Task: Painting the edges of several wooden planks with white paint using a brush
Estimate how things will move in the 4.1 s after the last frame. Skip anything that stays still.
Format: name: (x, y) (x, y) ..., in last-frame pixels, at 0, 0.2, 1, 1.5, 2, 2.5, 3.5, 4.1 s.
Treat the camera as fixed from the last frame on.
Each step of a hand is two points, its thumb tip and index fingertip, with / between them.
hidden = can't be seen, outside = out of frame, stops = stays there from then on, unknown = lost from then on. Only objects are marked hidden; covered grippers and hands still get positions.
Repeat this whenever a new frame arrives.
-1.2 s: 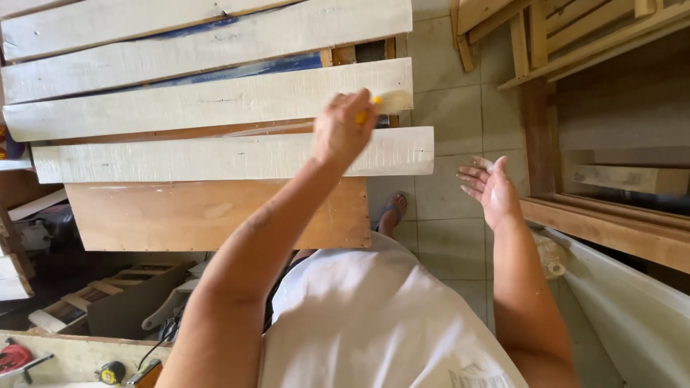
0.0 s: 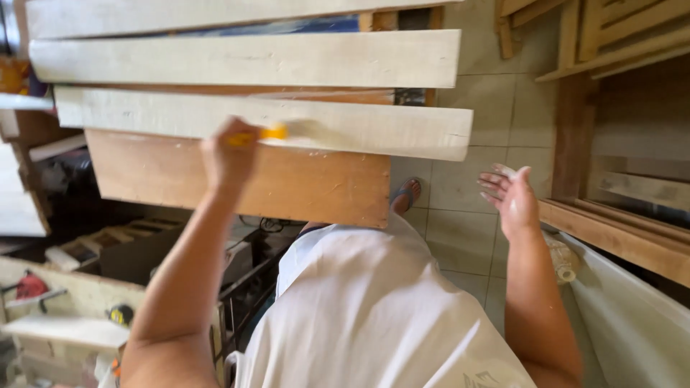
yellow-handled paintbrush: (274, 133) (178, 148) (134, 147) (30, 134) (23, 97) (7, 73) (111, 106) (137, 146)
left hand: (261, 135)/(259, 135) (179, 152)/(184, 161) (124, 151)/(125, 154) (25, 137)/(27, 145) (31, 98)/(30, 105) (20, 76)/(23, 81) (112, 122)/(116, 120) (143, 161)/(146, 159)
right hand: (531, 167)/(495, 165) (540, 166)/(506, 163) (467, 147)/(470, 145) (401, 151)/(404, 151) (378, 148)/(393, 153) (411, 160)/(419, 167) (386, 170)/(390, 170) (392, 189)/(388, 188)

